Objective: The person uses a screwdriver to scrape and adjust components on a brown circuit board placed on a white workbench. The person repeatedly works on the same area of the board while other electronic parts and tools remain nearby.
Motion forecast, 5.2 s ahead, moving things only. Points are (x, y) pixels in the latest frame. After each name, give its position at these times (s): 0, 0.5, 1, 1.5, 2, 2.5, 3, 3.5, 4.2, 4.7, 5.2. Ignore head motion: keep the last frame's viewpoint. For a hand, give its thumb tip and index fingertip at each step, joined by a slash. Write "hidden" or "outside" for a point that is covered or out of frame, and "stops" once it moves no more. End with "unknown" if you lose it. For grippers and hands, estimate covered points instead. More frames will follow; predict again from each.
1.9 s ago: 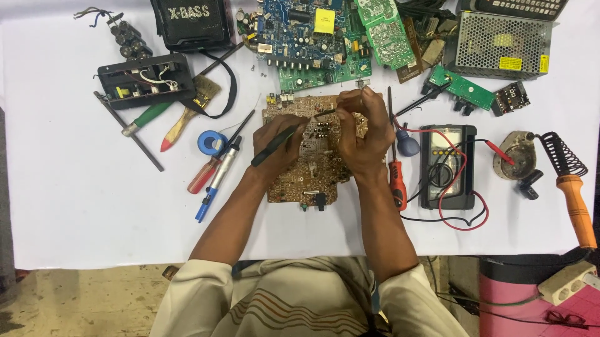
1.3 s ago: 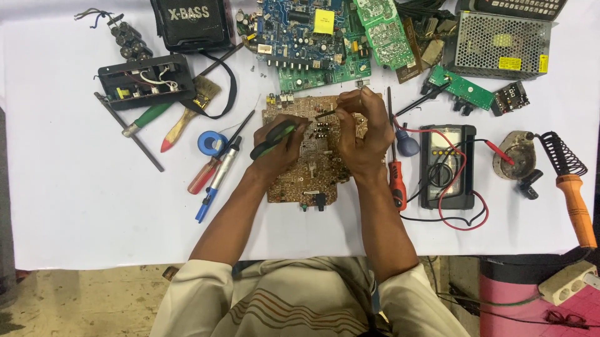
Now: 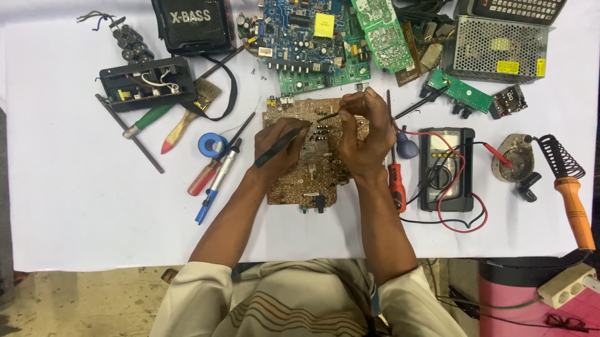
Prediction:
amber-handled screwdriver: (346, 110) (352, 109) (351, 109) (348, 109) (349, 110) (357, 109) (356, 109) (356, 111) (352, 113) (351, 118) (333, 126)
left hand: (307, 126)/(311, 124) (304, 125)/(309, 126) (305, 125)/(308, 125) (306, 125)/(308, 124) (305, 126)/(305, 127) (304, 127)/(302, 128) (303, 127)/(304, 126) (304, 127)/(304, 128) (303, 129)/(303, 130) (303, 132)/(302, 135) (306, 134)/(304, 136)
right hand: (349, 109)/(373, 87) (354, 108)/(377, 84) (352, 106)/(386, 79) (345, 106)/(381, 81) (349, 107)/(381, 84) (358, 102)/(392, 79) (355, 101)/(389, 77) (357, 103)/(388, 80) (352, 105)/(380, 79) (351, 111)/(378, 86) (330, 119)/(352, 95)

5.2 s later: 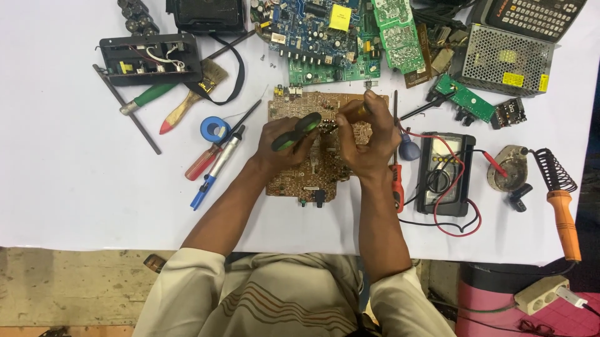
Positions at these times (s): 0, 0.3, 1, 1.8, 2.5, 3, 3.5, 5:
green and black scissors: (299, 132) (289, 141) (293, 127) (289, 127) (287, 132) (285, 135) (282, 130) (299, 144)
amber-handled screwdriver: (349, 119) (351, 121) (354, 109) (355, 107) (369, 103) (373, 104) (382, 102) (381, 111)
left hand: (317, 126)/(314, 127) (320, 130)/(319, 129) (314, 118)/(309, 123) (311, 114)/(311, 114) (316, 120)/(316, 117) (316, 119)/(318, 118) (303, 115)/(296, 118) (330, 136)/(327, 139)
right hand: (344, 112)/(373, 89) (345, 118)/(377, 98) (349, 106)/(384, 89) (353, 105)/(387, 89) (364, 98)/(400, 86) (368, 98)/(402, 85) (372, 95)/(407, 84) (374, 102)/(403, 87)

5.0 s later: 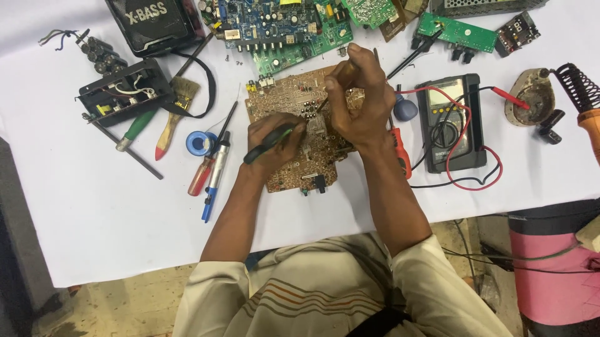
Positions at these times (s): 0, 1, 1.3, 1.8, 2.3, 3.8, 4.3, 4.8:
green and black scissors: (274, 139) (285, 145) (284, 145) (283, 153) (287, 151) (259, 137) (249, 130) (252, 136)
amber-handled screwdriver: (337, 84) (341, 85) (350, 80) (354, 78) (346, 87) (343, 80) (339, 80) (320, 89)
left hand: (302, 123)/(302, 126) (312, 127)/(314, 123) (312, 127)/(315, 122) (313, 130)/(315, 124) (315, 132)/(316, 126) (290, 123)/(292, 122) (281, 112)/(274, 114) (286, 117)/(276, 117)
right hand: (331, 75)/(349, 52) (338, 72)/(358, 46) (345, 67)/(366, 43) (351, 66)/(370, 40) (343, 72)/(361, 46) (339, 71)/(366, 50) (338, 72)/(363, 43) (320, 82)/(346, 52)

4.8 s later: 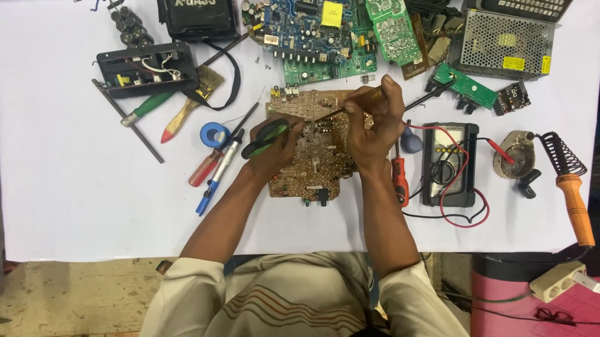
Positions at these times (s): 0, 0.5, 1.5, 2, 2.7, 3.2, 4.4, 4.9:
amber-handled screwdriver: (354, 105) (349, 98) (337, 102) (342, 100) (339, 105) (339, 107) (336, 105) (342, 105)
left hand: (308, 124)/(298, 123) (303, 119)/(303, 121) (295, 116)/(298, 113) stops
right hand: (354, 99)/(390, 78) (350, 100)/(380, 79) (342, 102)/(369, 82) (347, 102)/(375, 82) (342, 103)/(372, 82) (345, 104)/(372, 83) (340, 103)/(367, 83) (345, 102)/(370, 87)

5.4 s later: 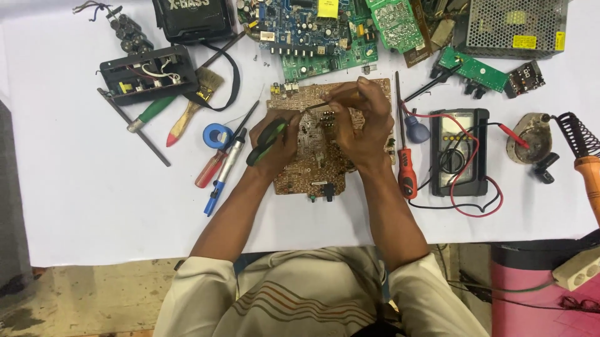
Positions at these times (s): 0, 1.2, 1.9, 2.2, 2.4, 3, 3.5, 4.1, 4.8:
right hand: (337, 99)/(364, 77) (349, 92)/(378, 69) (345, 95)/(371, 71) (340, 97)/(367, 74) (342, 96)/(367, 73) (348, 94)/(376, 72) (340, 96)/(364, 76) (345, 95)/(368, 75) (338, 99)/(364, 78)

